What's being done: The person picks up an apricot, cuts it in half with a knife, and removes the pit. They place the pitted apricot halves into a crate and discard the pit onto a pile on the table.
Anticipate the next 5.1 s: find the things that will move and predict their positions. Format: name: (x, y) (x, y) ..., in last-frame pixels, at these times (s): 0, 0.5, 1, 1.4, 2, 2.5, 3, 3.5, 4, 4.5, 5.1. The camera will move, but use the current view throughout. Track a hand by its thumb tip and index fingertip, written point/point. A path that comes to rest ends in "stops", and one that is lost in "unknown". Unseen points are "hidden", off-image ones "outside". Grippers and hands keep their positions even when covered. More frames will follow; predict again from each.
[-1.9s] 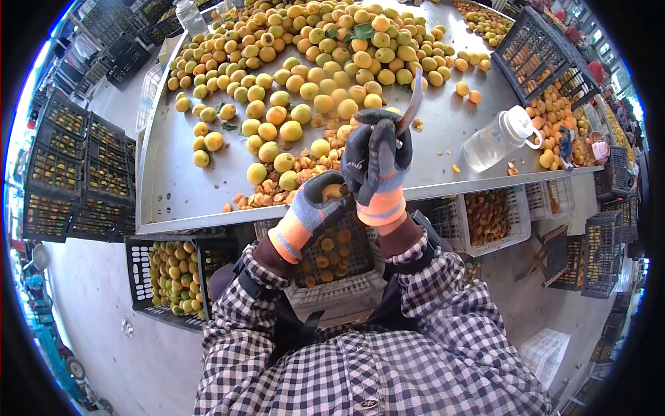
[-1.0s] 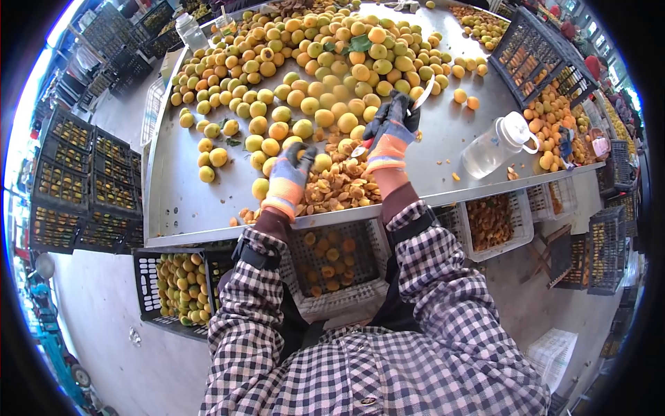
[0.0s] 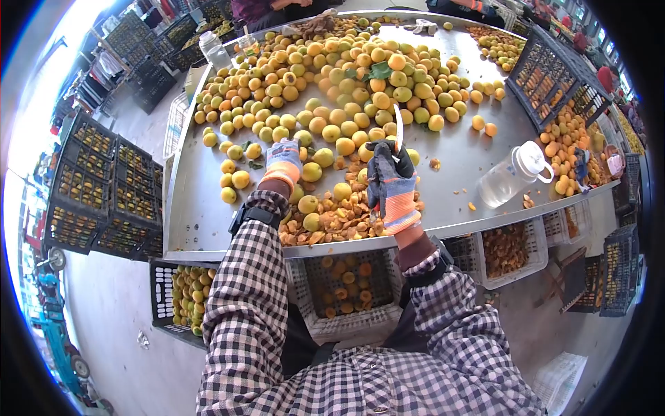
curved knife: (398, 139) (334, 178) (316, 208) (321, 220) (328, 217) hidden hidden hidden (340, 210) hidden hidden
yellow-orange apricot: (296, 153) (296, 183) (285, 207) (290, 224) (286, 217) (294, 215) (298, 219) (301, 213) (322, 199) (312, 202) (317, 210)
left hand: (293, 157)/(296, 142) (302, 190)/(306, 164) (301, 223)/(296, 187) (305, 239)/(304, 206) (291, 224)/(297, 202) (306, 221)/(302, 201) (308, 231)/(302, 205) (291, 211)/(321, 204) (309, 192)/(322, 185) (322, 209)/(316, 201) (326, 216)/(322, 202)
right hand: (377, 151)/(373, 149) (333, 200)/(333, 189) (331, 229)/(326, 218) (329, 240)/(324, 223) (326, 231)/(317, 216) (335, 225)/(334, 213) (323, 253)/(318, 229) (318, 244)/(317, 235) (326, 227)/(325, 211) (329, 212)/(329, 189) (317, 232)/(316, 196)

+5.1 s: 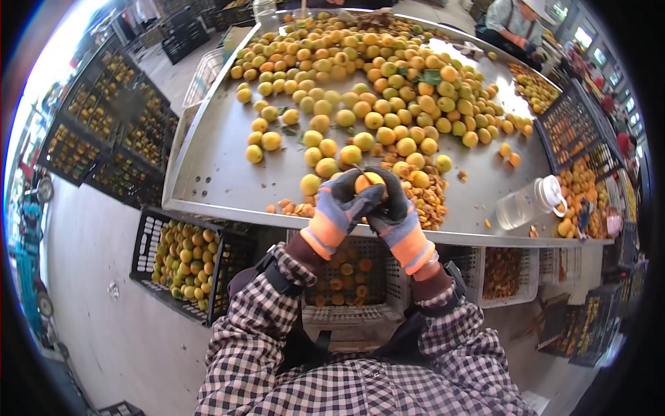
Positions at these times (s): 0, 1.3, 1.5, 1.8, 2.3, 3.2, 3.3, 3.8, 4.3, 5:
curved knife: hidden (492, 171) (483, 165) (472, 157) (457, 156) (480, 139) (470, 134) (382, 166) (402, 156) (395, 164)
yellow-orange apricot: (369, 185) (383, 216) (389, 218) (387, 214) (395, 207) (371, 170) (368, 186) (377, 201) (359, 255) hidden
left hand: (379, 193)/(375, 179) (393, 228)/(400, 205) (404, 234)/(403, 212) (399, 230)/(399, 206) (403, 219)/(404, 197) (385, 175)/(372, 175) (380, 167)/(366, 178) (377, 158)/(397, 179) (371, 245)/(373, 240) (274, 144)/(275, 136)
right hand: (360, 209)/(370, 172) (477, 163)/(462, 155) (464, 160)/(448, 153) (458, 158)/(440, 149) (445, 152)/(434, 153) (466, 133)/(458, 133) (453, 132)/(444, 131) (376, 186)/(379, 170) (394, 170)/(398, 164) (389, 181)/(394, 172)

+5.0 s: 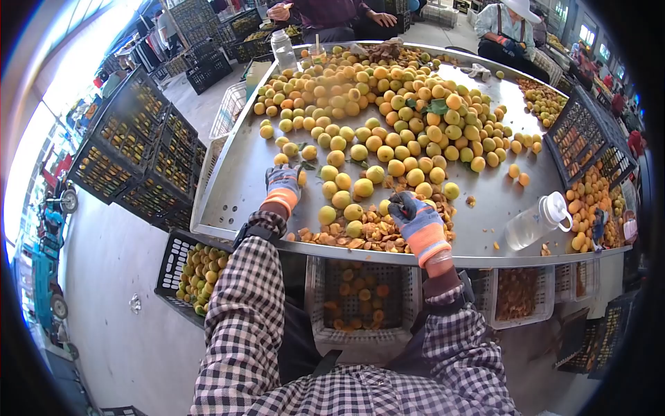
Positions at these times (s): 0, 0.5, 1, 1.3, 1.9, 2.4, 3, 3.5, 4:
curved knife: (398, 194) (378, 208) (369, 214) (369, 218) (367, 219) (365, 220) (374, 214) hidden hidden
yellow apricot: (297, 177) (345, 204) (347, 207) (346, 213) (350, 210) (351, 212) (366, 210) (364, 206) (371, 208)
left hand: (294, 177)/(295, 170) (349, 211)/(353, 189) (360, 224)/(356, 189) (357, 233)/(360, 202) (362, 230)/(360, 192) (363, 228)/(362, 189) (375, 221)/(373, 195) (347, 191)/(381, 206) (383, 214)/(381, 203)
right hand: (392, 210)/(397, 202) (380, 227)/(380, 213) (379, 236)/(379, 222) (379, 240)/(379, 229) (374, 240)/(379, 225) (370, 242)/(370, 227) (374, 240)/(380, 217) (368, 239)/(368, 226) (376, 237)/(374, 214)

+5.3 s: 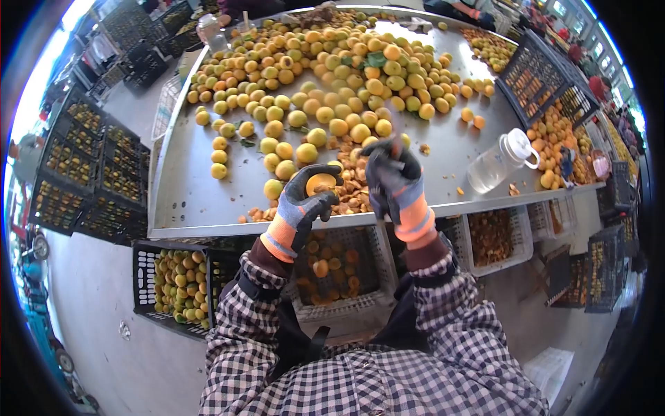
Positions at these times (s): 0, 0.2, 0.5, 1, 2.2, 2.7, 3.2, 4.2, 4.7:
curved knife: (396, 136) (439, 135) (424, 130) (415, 126) (433, 118) (403, 111) (386, 113) (381, 115) (317, 161)
yellow apricot: (321, 185) (343, 197) (345, 198) (344, 194) (333, 160) (322, 207) hidden hidden hidden
yellow apricot: (219, 157) (219, 157) (219, 157) (219, 157) (219, 157) (219, 157) (219, 157) (254, 146) (294, 162)
yellow apricot: (219, 171) (219, 171) (219, 171) (219, 171) (219, 171) (219, 171) (219, 171) (257, 169) (253, 165)
left hand: (331, 198)/(335, 171) (353, 210)/(358, 186) (360, 208)/(360, 189) (361, 200)/(357, 182) (339, 163)/(338, 168) (330, 190)/(340, 185) (216, 147)/(213, 140) (253, 153)/(251, 137) (286, 162)/(292, 140)
right hand: (373, 156)/(367, 153) (415, 135)/(401, 130) (399, 135)/(382, 131) (401, 129)/(385, 129) (422, 117)/(413, 122) (389, 121)/(382, 122) (377, 123)/(366, 125) (370, 125)/(361, 126) (322, 189)/(318, 174)

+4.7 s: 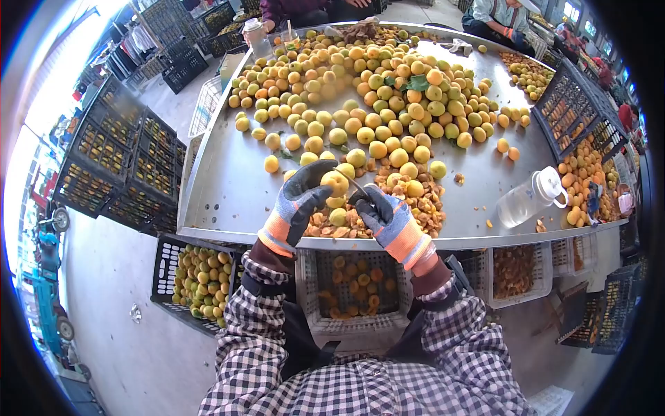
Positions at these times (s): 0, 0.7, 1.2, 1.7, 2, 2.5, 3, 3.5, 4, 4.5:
curved knife: (356, 186) (336, 211) (345, 213) (345, 213) (345, 205) (354, 204) (364, 210) (375, 217) (386, 225) (476, 181)
yellow apricot: (334, 184) (316, 202) (324, 208) (331, 210) (335, 204) (343, 202) (348, 200) (353, 198) (339, 203) (375, 229)
left hand: (327, 185)/(334, 163) (326, 219)/(320, 187) (332, 226)/(328, 189) (340, 228)/(342, 195) (333, 209)/(351, 197) (333, 201)/(351, 191) (336, 197)/(369, 207) (365, 210)/(359, 189) (338, 208)/(349, 181) (384, 240)/(390, 220)
right hand: (358, 213)/(356, 198) (345, 233)/(341, 223) (353, 231)/(357, 219) (347, 234)/(351, 219) (342, 230)/(348, 212) (347, 229)/(354, 213) (349, 224)/(356, 212) (359, 226)/(363, 191) (369, 235)/(365, 202) (454, 178)/(439, 172)

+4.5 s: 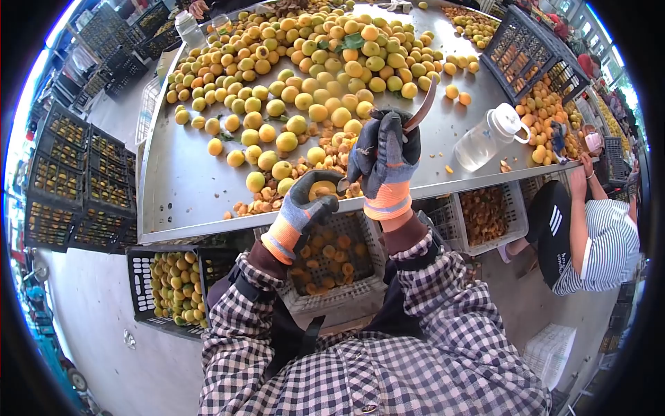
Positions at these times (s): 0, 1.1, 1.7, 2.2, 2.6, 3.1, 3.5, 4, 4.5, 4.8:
curved knife: (419, 116) (385, 123) (399, 103) (416, 95) (413, 90) (415, 90) (339, 113) (307, 161) (303, 163) (301, 172)
yellow apricot: (323, 191) (333, 181) hidden hidden hidden hidden hidden hidden hidden hidden
yellow-green apricot: (318, 112) (318, 112) (318, 112) (318, 112) (318, 112) (314, 110) (300, 126) (275, 148) (275, 152) (278, 161)
left hand: (334, 200)/(337, 178) (337, 192)/(339, 167) (312, 171)/(307, 158) (321, 166)/(321, 150) (305, 185)/(306, 162) (316, 113)/(318, 96) (288, 128)/(299, 116) (268, 150)/(275, 132) (286, 166)/(278, 135) (287, 174)/(284, 144)
right hand: (392, 117)/(375, 114) (373, 116)/(366, 126) (375, 134)/(385, 122) (397, 98)/(388, 97) (396, 94)/(386, 94) (400, 95)/(387, 95) (332, 132)/(327, 131) (313, 186)/(316, 177) (311, 187)/(310, 172) (305, 198)/(304, 181)

